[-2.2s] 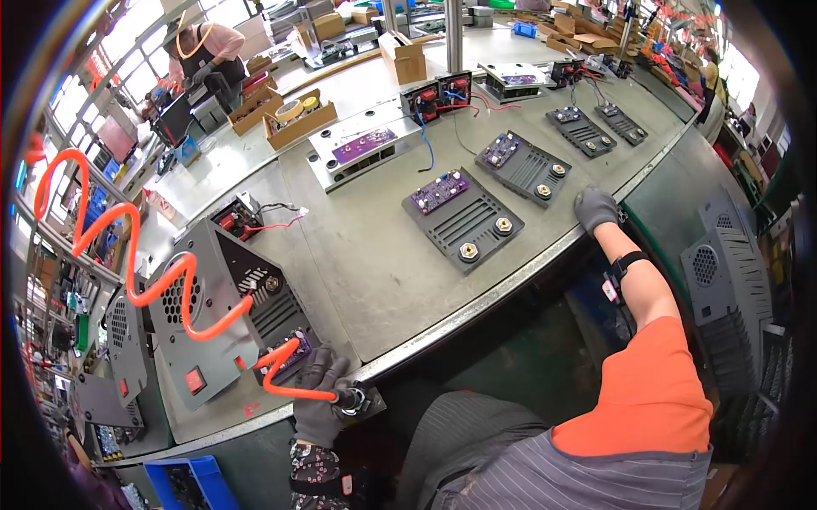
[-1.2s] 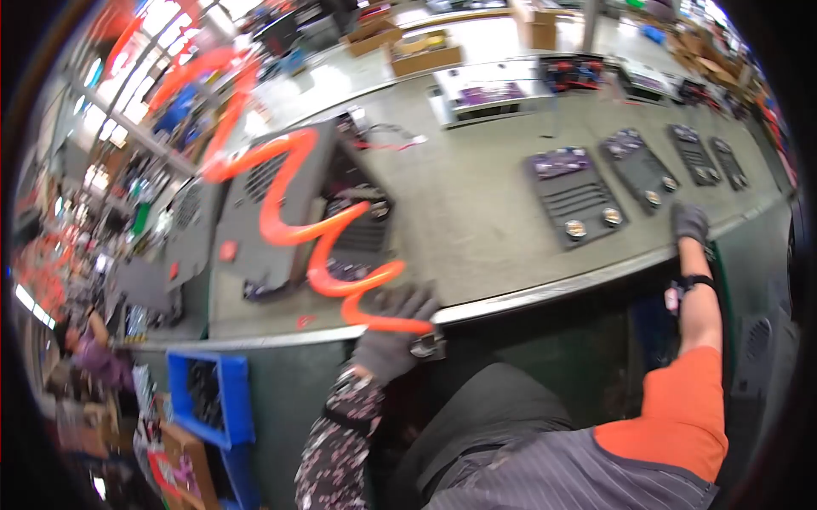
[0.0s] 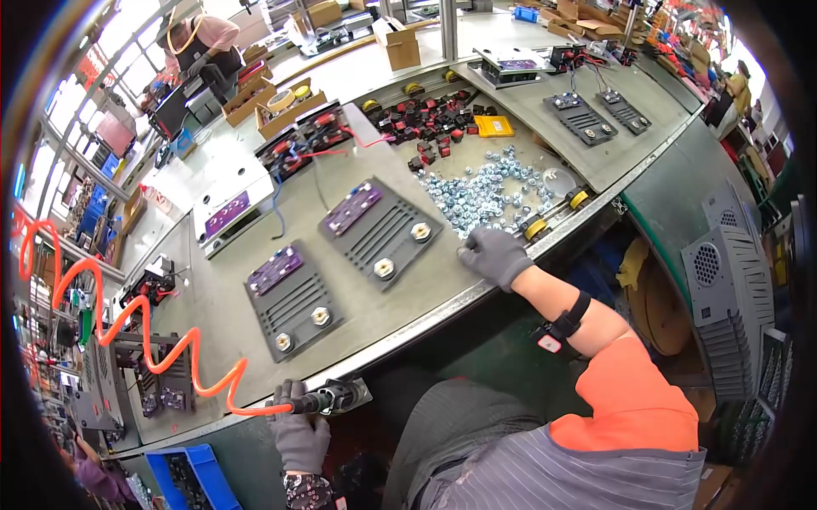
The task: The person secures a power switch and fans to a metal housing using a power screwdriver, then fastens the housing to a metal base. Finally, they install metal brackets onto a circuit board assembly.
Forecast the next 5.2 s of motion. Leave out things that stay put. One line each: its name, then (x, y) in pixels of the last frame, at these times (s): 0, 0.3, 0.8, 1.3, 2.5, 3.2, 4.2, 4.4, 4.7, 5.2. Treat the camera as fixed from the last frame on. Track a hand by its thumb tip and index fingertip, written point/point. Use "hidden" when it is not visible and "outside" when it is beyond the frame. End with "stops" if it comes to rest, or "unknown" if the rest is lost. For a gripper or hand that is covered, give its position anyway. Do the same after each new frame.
grey conveyor pallet board: (319, 261) (270, 276) stops
pink-sleeved metal bracket: hidden hidden hidden hidden outside outside (243, 477) (214, 469) (215, 377) (239, 334)
pink-sleeved metal bracket: hidden hidden hidden hidden outside outside (230, 453) stops
small silver nuts: hidden hidden hidden (417, 203) hidden hidden (391, 240) (379, 257) (327, 287) (266, 314)
left hand: (323, 419)/(304, 385) (301, 417)/(271, 390) (298, 417)/(264, 390) (302, 415)/(270, 387) outside outside (253, 470)/(244, 466) (211, 467)/(210, 461) (228, 368)/(232, 360) (253, 327)/(252, 318)
right hand: (468, 246)/(481, 242) (514, 199)/(523, 188) (516, 199)/(509, 186) (416, 210)/(414, 206) (382, 194)/(381, 202) (389, 192)/(389, 196) (376, 225)/(371, 227) (367, 245)/(359, 242) (317, 281)/(311, 277) (277, 312)/(262, 312)

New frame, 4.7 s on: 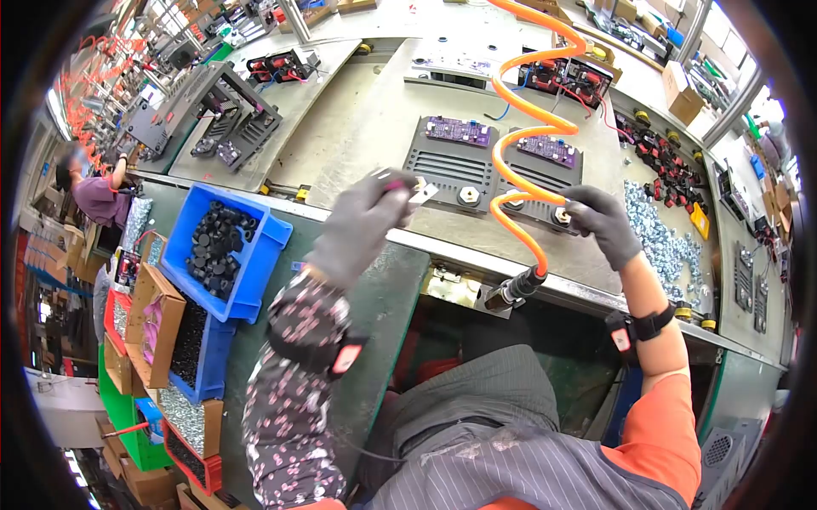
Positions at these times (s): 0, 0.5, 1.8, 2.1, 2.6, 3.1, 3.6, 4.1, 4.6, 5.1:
pink-sleeved metal bracket: (400, 186) (452, 171) (423, 172) stops
pink-sleeved metal bracket: (307, 296) (307, 296) (307, 296) (307, 296) (421, 235) (561, 187) (556, 193) (549, 177) (537, 178) (535, 182)
small silver nuts: (571, 222) (469, 180) (445, 190) (444, 188) (588, 182) (601, 213) (545, 202) stops
left hand: (404, 191)/(411, 187) (452, 179)/(455, 170) (333, 211)/(330, 192) (289, 273)/(286, 254) (388, 245)/(383, 239) (535, 178)/(529, 177) (541, 177)/(532, 172) (539, 176)/(534, 168) (502, 217)/(504, 189) (427, 293)/(416, 243)
right hand: (571, 207)/(562, 198) (484, 189)/(467, 175) (446, 180)/(458, 173) (444, 178)/(456, 171) (596, 180)/(583, 167) (601, 214)/(592, 200) (552, 205)/(539, 198) (551, 199)/(553, 195) (545, 206)/(553, 207) (649, 193)/(657, 180)

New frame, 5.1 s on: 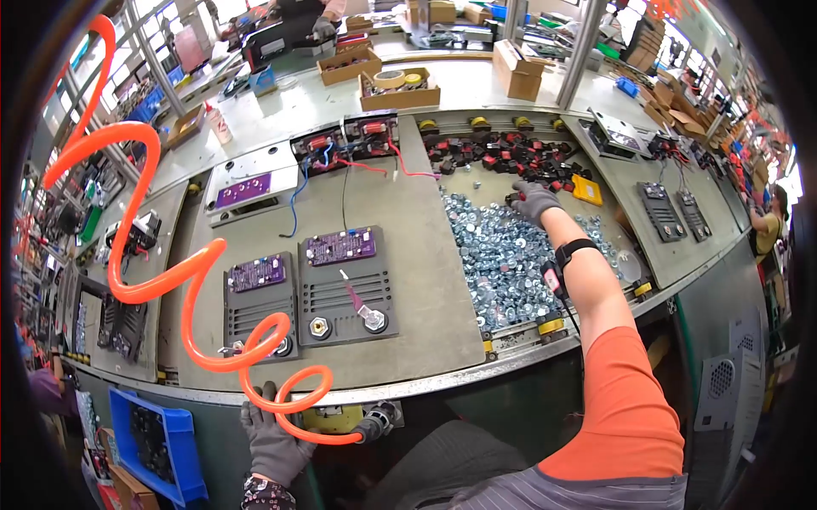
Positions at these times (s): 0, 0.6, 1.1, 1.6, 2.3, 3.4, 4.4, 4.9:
red and black power switches: (514, 200) (522, 199) (485, 206) (425, 306) stops
grey vented metal housing: hidden hidden hidden hidden (744, 391) (700, 368) outside outside
grey vented metal housing: hidden hidden hidden hidden (747, 392) (707, 355) (288, 499) (262, 475)
right hand: (512, 206)/(516, 186) (515, 211)/(526, 197) (481, 222)/(481, 207) (495, 331)/(486, 281) (739, 342)/(744, 340) (720, 355)/(721, 333) (301, 494)/(307, 478) (279, 481)/(260, 452)

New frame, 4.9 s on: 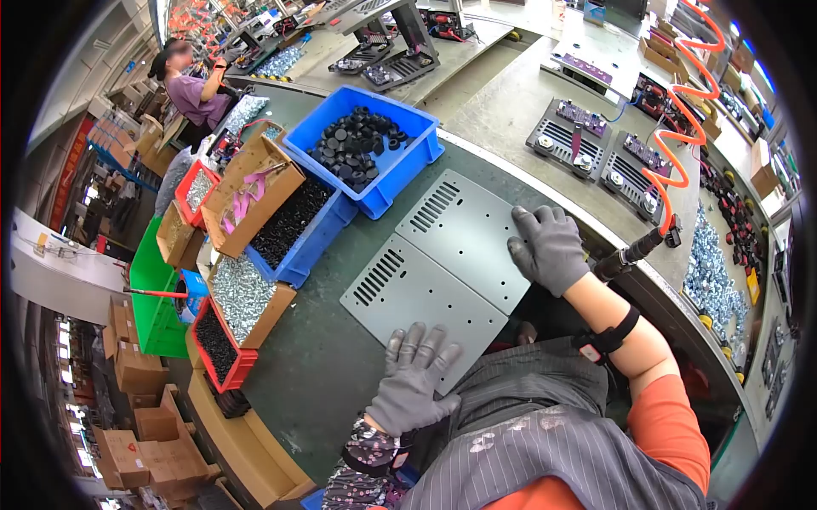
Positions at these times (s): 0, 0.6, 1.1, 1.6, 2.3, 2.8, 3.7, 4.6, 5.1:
handful of black rubber feet: hidden (349, 163) (360, 166) (360, 165) (337, 169) (413, 284) (430, 275) (417, 288) (417, 288)
left hand: (451, 387)/(456, 348) (414, 379)/(419, 351) (421, 379)/(430, 353) (423, 376)/(431, 354) (418, 377)/(425, 356) (407, 317)/(377, 261) (416, 312)/(406, 285) (345, 333)/(325, 308) (240, 290)/(230, 279)
right hand: (517, 243)/(524, 210) (365, 182)/(355, 154) (367, 188)/(367, 159) (375, 181)/(361, 166) (349, 190)/(343, 180) (437, 310)/(395, 271) (470, 272)/(468, 251) (383, 170)/(383, 152) (448, 210)/(422, 212)

